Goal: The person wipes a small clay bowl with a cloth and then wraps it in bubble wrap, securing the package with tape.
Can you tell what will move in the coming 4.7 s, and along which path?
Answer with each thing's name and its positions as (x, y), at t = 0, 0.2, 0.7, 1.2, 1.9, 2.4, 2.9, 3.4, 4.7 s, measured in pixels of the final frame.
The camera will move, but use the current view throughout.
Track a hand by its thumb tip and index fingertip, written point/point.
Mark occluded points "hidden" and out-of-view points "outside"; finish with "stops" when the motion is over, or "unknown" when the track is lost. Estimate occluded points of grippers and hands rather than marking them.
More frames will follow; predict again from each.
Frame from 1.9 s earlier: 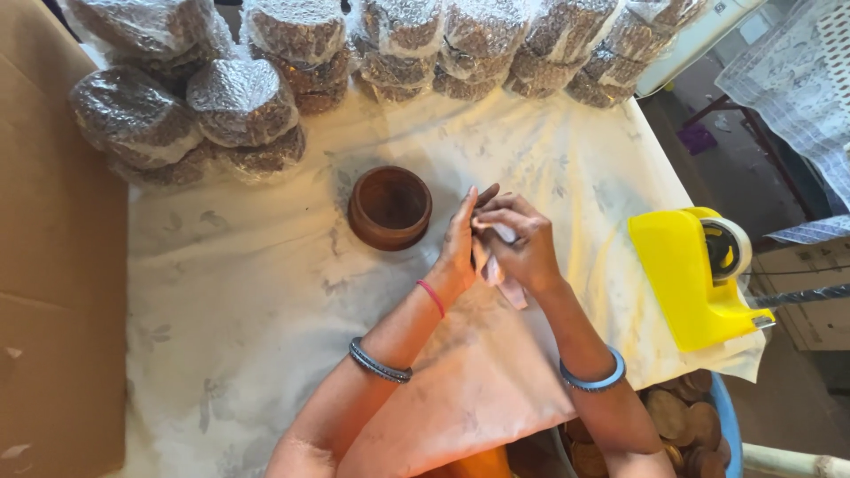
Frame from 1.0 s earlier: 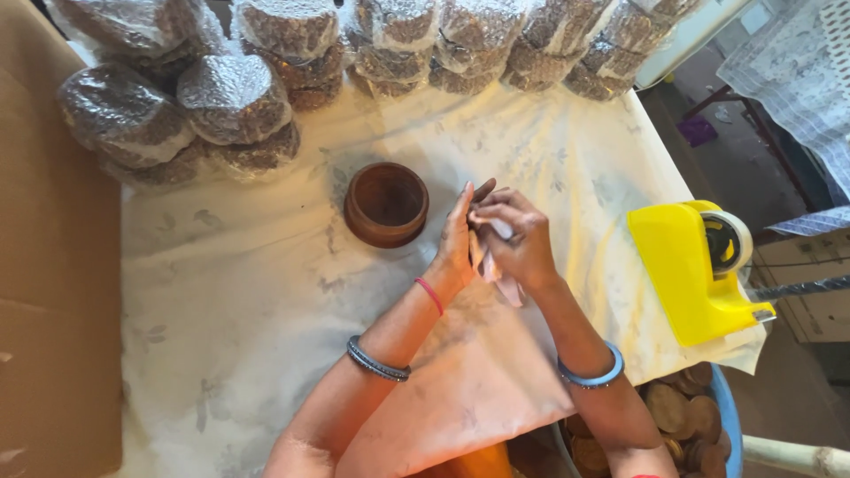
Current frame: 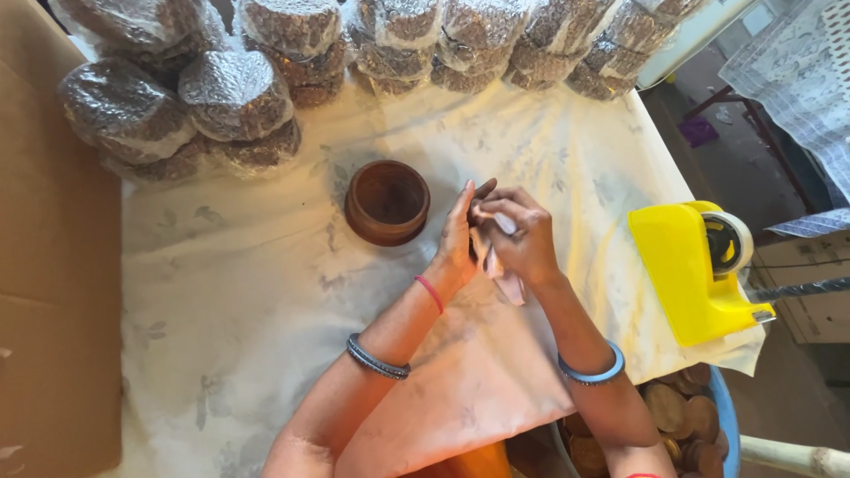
pale pink cloth: (498, 264) (497, 263) (491, 267) (502, 256) (501, 254) (498, 267) (494, 269) (491, 272) (507, 246)
left hand: (468, 184)/(497, 182) (468, 183)/(496, 182) (459, 181)/(493, 179) (463, 190)/(501, 188) (464, 181)/(500, 178) (452, 178)/(489, 175) (468, 181)/(503, 182) (461, 180)/(493, 180) (470, 189)/(484, 184)
right hand: (486, 218)/(481, 205) (488, 216)/(483, 203) (482, 232)/(471, 218) (495, 203)/(494, 191) (496, 206)/(496, 195) (492, 247)/(479, 236) (486, 231)/(480, 218) (477, 245)/(471, 233) (508, 197)/(511, 188)

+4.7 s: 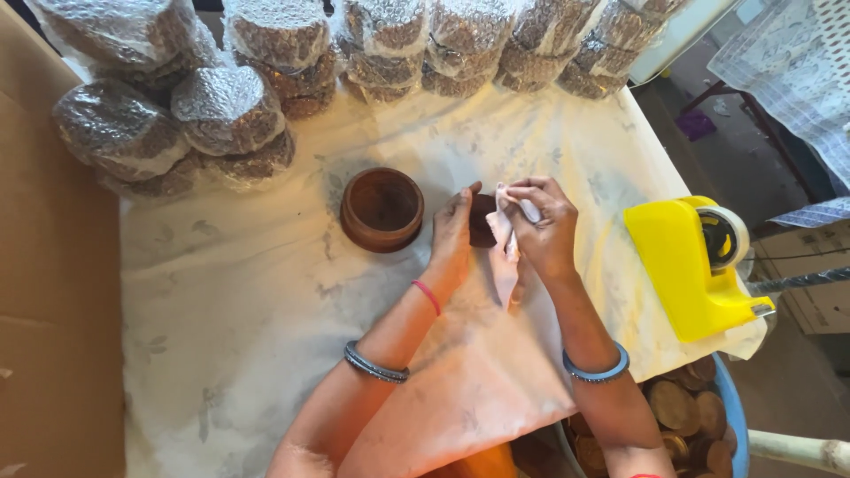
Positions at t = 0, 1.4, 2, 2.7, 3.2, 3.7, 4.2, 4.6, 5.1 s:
small brown bowl: (483, 220) (499, 191) (490, 198) (479, 208) (481, 214) (483, 223) (483, 226) (479, 224) (486, 236)
pale pink cloth: (505, 248) (517, 235) (503, 242) (494, 241) (491, 266) (494, 255) (491, 264) (485, 273) (494, 261)
left hand: (466, 192)/(481, 186) (496, 201)/(488, 197) (475, 195)/(484, 195) (463, 185)/(488, 179) (464, 187)/(496, 186) (473, 189)/(491, 216) (475, 187)/(507, 194) (458, 204)/(494, 203) (481, 196)/(504, 198)
right hand: (504, 200)/(507, 190) (526, 185)/(527, 189) (507, 190)/(506, 190) (500, 198)/(502, 186) (486, 206)/(487, 189) (498, 193)/(500, 176) (495, 194)/(496, 178) (480, 210)/(480, 188) (498, 194)/(500, 178)

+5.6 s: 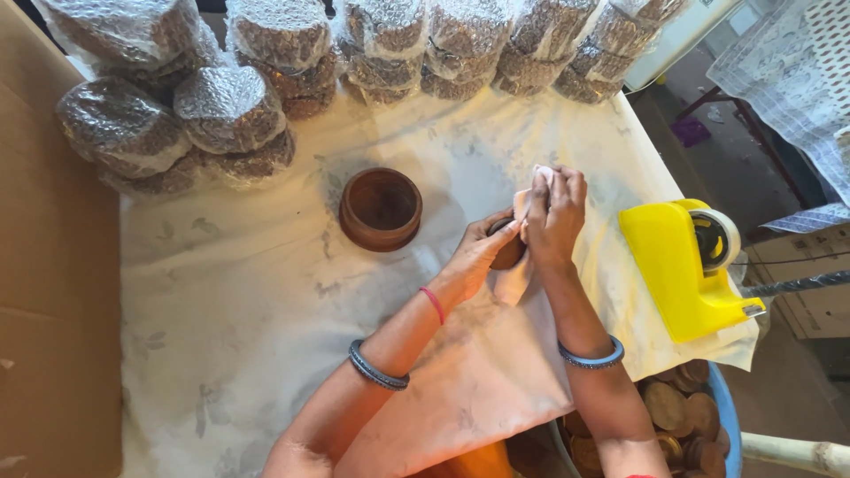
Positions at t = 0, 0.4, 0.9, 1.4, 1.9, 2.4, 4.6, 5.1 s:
small brown bowl: (505, 244) (487, 227) (414, 163) (409, 204) (380, 198) stops
pale pink cloth: (518, 246) (507, 246) (513, 254) (510, 255) (511, 259) (507, 258) (491, 262) (474, 242)
left hand: (515, 223)/(528, 210) (498, 204)/(496, 212) (436, 147)/(432, 132) (418, 189)/(423, 166) (425, 162)/(422, 140) (440, 323)/(446, 301) unknown
right hand: (541, 178)/(540, 175) (525, 180)/(523, 183) (530, 186)/(528, 195) (523, 187)/(524, 195) (523, 192)/(525, 180) (526, 192)/(526, 182) (476, 231)/(477, 206) (460, 213)/(463, 189)

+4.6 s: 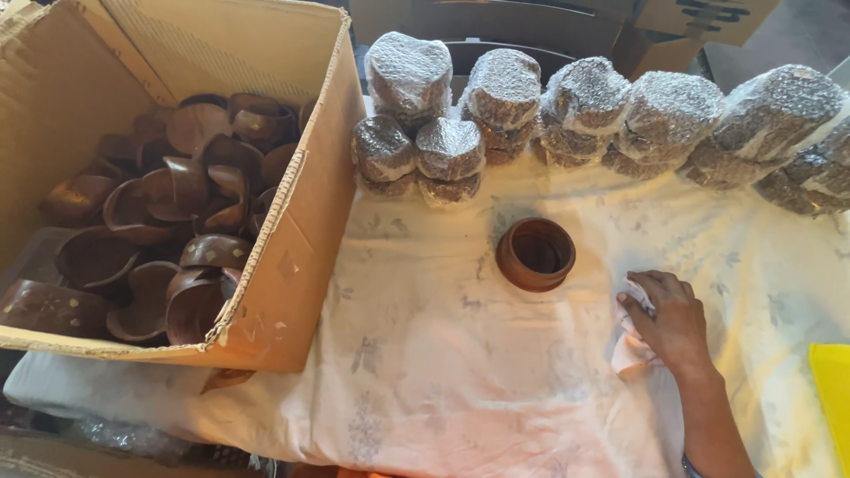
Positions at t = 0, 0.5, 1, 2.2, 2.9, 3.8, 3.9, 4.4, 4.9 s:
pale pink cloth: (632, 335) (617, 310) hidden hidden hidden hidden hidden hidden hidden
right hand: (623, 299)/(630, 276) (609, 279)/(619, 258) unknown

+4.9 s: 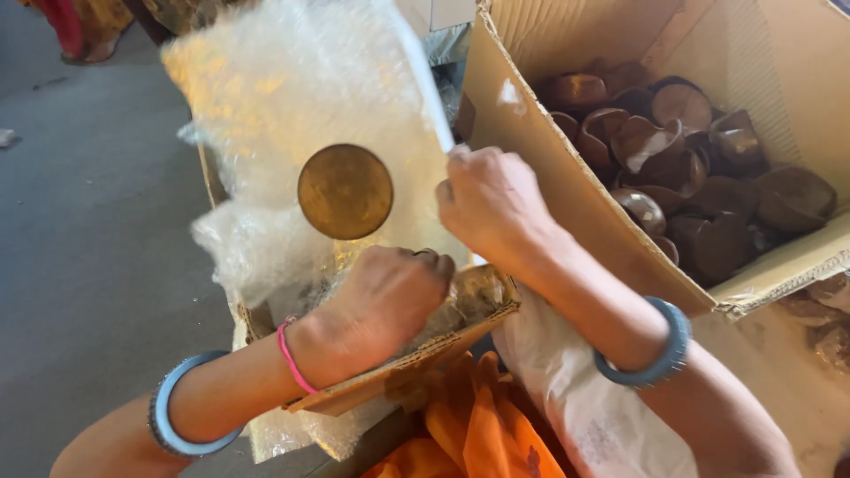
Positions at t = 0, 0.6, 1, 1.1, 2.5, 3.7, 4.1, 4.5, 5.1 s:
large bubble wrap sheet: (292, 93) (220, 62) (206, 61) (198, 61) (233, 64) hidden hidden hidden hidden
shallow white cardboard tray: (405, 166) (392, 106) (363, 112) (362, 112) (364, 164) hidden hidden hidden hidden
round wooden disc: (345, 191) (314, 87) (271, 79) (268, 79) (288, 150) hidden hidden hidden hidden
small bubble wrap piece: (430, 319) (430, 319) (430, 319) (430, 319) (405, 273) (794, 429) outside outside outside
left hand: (422, 286)/(431, 276) (294, 172)/(309, 177) (195, 158)/(229, 155) (191, 157)/(222, 155) (382, 257)/(382, 253) outside/(792, 438) outside outside outside
right hand: (447, 180)/(467, 176) (402, 141)/(426, 100) (421, 224)/(424, 196) (425, 235)/(428, 209) (406, 301)/(400, 222) outside outside outside outside

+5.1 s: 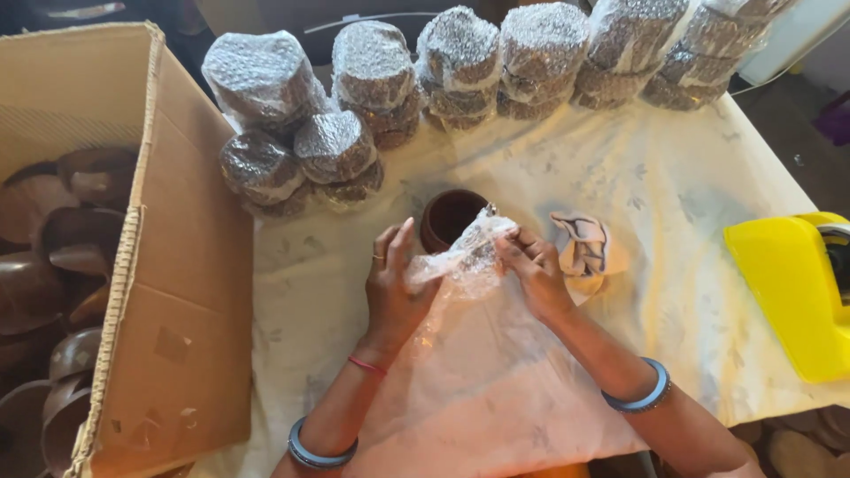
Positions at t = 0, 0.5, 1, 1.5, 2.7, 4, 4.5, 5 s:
small bubble wrap piece: (465, 259) (479, 271) (476, 273) (421, 259) (471, 213) (460, 227) (476, 208) (447, 235)
left hand: (438, 271)/(416, 226) (469, 297)/(448, 249) (447, 277)/(445, 266) (362, 234)/(373, 240) (402, 255)/(383, 224) (372, 238)/(370, 237) (371, 239)/(361, 239) (386, 247)/(388, 218)
right hand: (503, 243)/(499, 246) (510, 240)/(508, 245) (497, 251)/(502, 254) (475, 281)/(494, 275) (518, 223)/(512, 226) (529, 231)/(518, 228) (537, 215)/(534, 213) (472, 280)/(480, 283)

